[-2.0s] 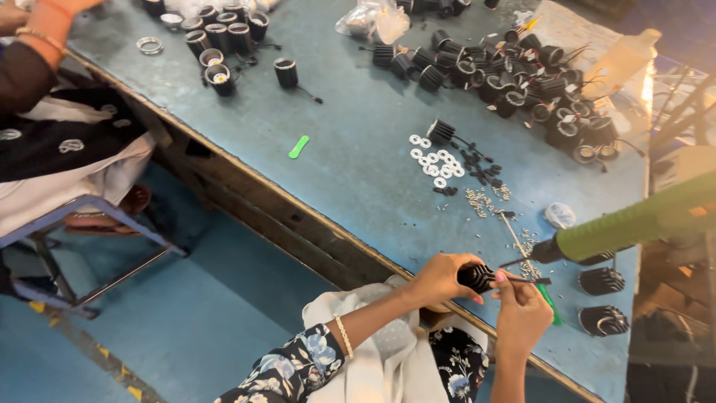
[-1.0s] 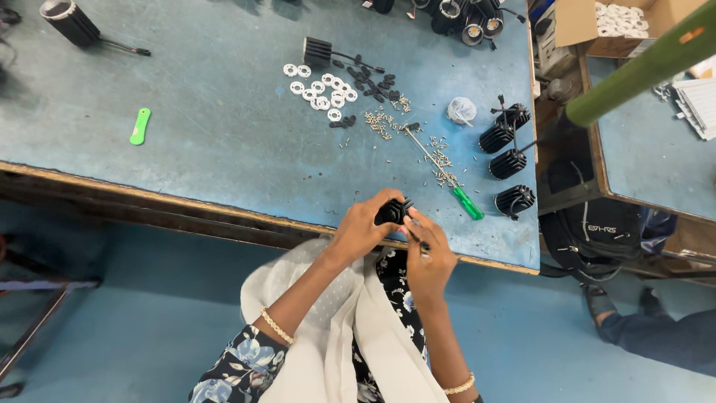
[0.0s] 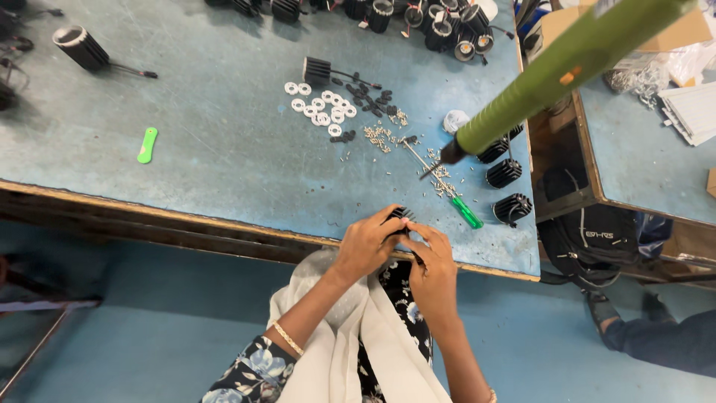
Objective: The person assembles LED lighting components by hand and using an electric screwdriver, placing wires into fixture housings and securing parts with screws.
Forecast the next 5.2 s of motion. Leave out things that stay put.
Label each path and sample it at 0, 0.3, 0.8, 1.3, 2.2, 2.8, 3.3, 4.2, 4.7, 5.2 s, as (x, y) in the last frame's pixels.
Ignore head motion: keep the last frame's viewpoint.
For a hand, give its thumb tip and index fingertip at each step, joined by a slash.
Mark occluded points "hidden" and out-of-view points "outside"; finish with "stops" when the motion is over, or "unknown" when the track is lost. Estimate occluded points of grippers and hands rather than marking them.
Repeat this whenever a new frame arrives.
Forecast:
small black plastic clip: hidden hidden (351, 136) (374, 138) (418, 235) (411, 225) (408, 228) hidden hidden hidden
right hand: (417, 254)/(403, 234) (381, 200)/(366, 189) (357, 142)/(352, 132) (377, 142)/(377, 137) (423, 245)/(421, 234) (417, 229)/(418, 221) (416, 237)/(412, 227) (413, 241)/(411, 227) (431, 201)/(432, 193) (419, 176)/(422, 172)

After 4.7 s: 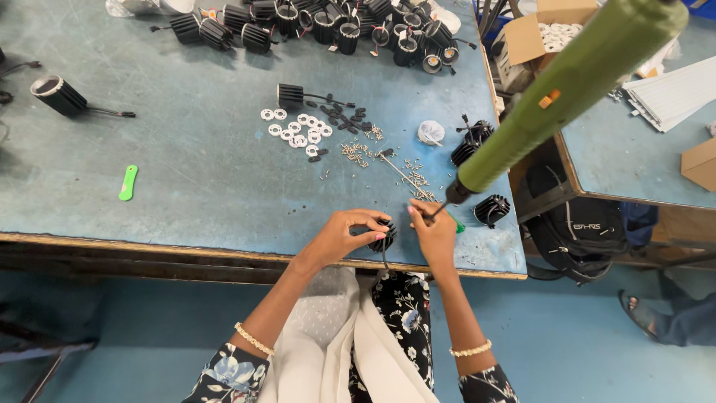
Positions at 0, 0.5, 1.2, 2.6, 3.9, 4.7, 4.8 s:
small metal screw: hidden hidden hidden hidden (374, 154) (396, 182) (405, 188)
right hand: (410, 209)/(412, 201) (397, 186)/(399, 181) (392, 194)/(390, 187) (389, 199)/(391, 193) (373, 156)/(375, 154) (397, 185)/(395, 182) (408, 190)/(406, 187)

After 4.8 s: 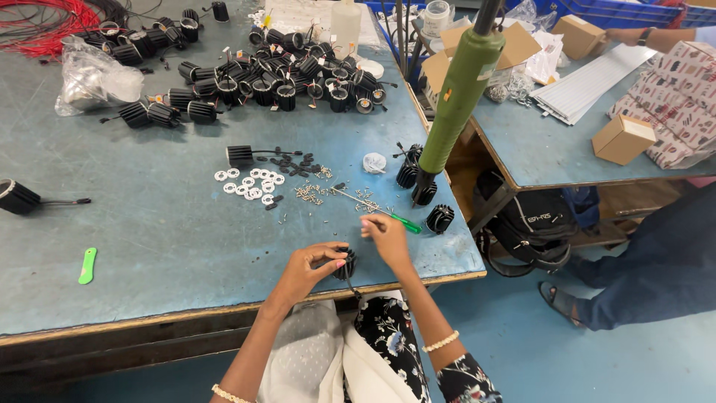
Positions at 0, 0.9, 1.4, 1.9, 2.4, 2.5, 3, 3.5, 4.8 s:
green electric screwdriver: (456, 103) (456, 103) (456, 103) (398, 87) (418, 70) (422, 73) (430, 95) (423, 99) (429, 141)
small metal screw: (362, 219) (365, 189) (359, 194) (367, 192) hidden hidden hidden hidden hidden
right hand: (365, 221)/(363, 218) (367, 186)/(367, 185) (358, 194)/(361, 194) (364, 194)/(369, 194) (375, 192)/(385, 187) (379, 198)/(387, 193) (385, 221)/(389, 220) (386, 219)/(386, 218) (433, 150)/(399, 165)

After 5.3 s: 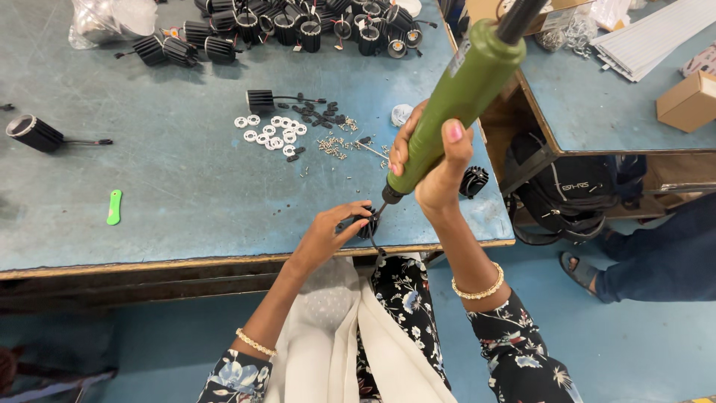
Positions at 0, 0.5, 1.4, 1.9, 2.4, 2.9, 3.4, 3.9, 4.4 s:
green electric screwdriver: (451, 110) (453, 107) (424, 115) (436, 117) (435, 119) (431, 119) (436, 116) (431, 116) (425, 122)
left hand: (365, 225)/(367, 214) (366, 225)/(369, 214) (366, 225)/(369, 213) (369, 241)/(370, 215) (369, 239)/(367, 221) (368, 235)/(366, 219) (374, 240)/(365, 212) (371, 239)/(367, 220) (368, 234)/(363, 218)
right hand: (458, 125)/(417, 129) (458, 120)/(418, 123) (421, 132)/(392, 138) (443, 127)/(408, 133) (440, 131)/(405, 138) (434, 131)/(400, 139) (440, 129)/(405, 137) (436, 130)/(402, 136) (430, 138)/(396, 135)

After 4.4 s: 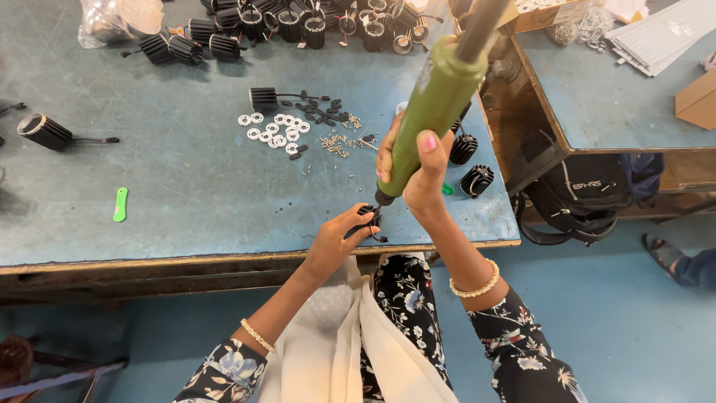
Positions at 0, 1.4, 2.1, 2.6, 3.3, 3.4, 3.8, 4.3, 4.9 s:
green electric screwdriver: (427, 118) (412, 124) (414, 122) (411, 115) (423, 121) (420, 118) (424, 116) (421, 116) (411, 121)
right hand: (429, 134)/(396, 132) (410, 144)/(382, 154) (410, 142)/(382, 154) (411, 134)/(383, 149) (430, 128)/(396, 138) (425, 126)/(392, 136) (427, 130)/(395, 140) (425, 129)/(393, 141) (411, 137)/(383, 147)

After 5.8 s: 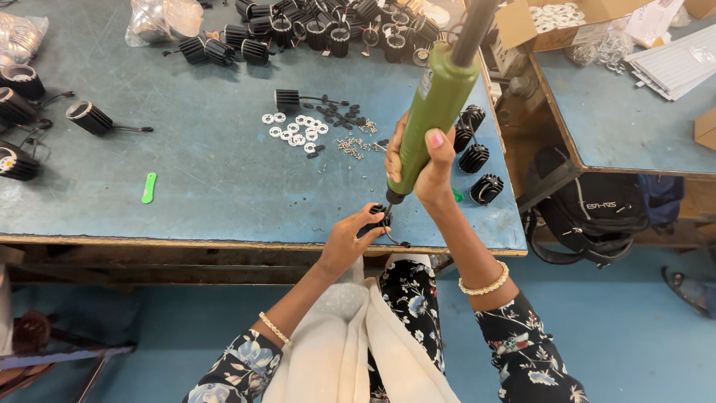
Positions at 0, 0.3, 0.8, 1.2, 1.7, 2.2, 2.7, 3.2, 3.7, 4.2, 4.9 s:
green electric screwdriver: (430, 120) (462, 106) (476, 105) (477, 108) (474, 112) (467, 112) (457, 115) (450, 119) (449, 118) (453, 110) (441, 111)
right hand: (436, 131)/(404, 139) (478, 124)/(424, 132) (483, 125)/(444, 115) (479, 129)/(447, 118) (488, 132)/(439, 133) (480, 130)/(432, 131) (460, 133)/(432, 128) (453, 133)/(427, 125) (451, 127)/(421, 132) (466, 127)/(423, 126) (442, 125)/(412, 133)

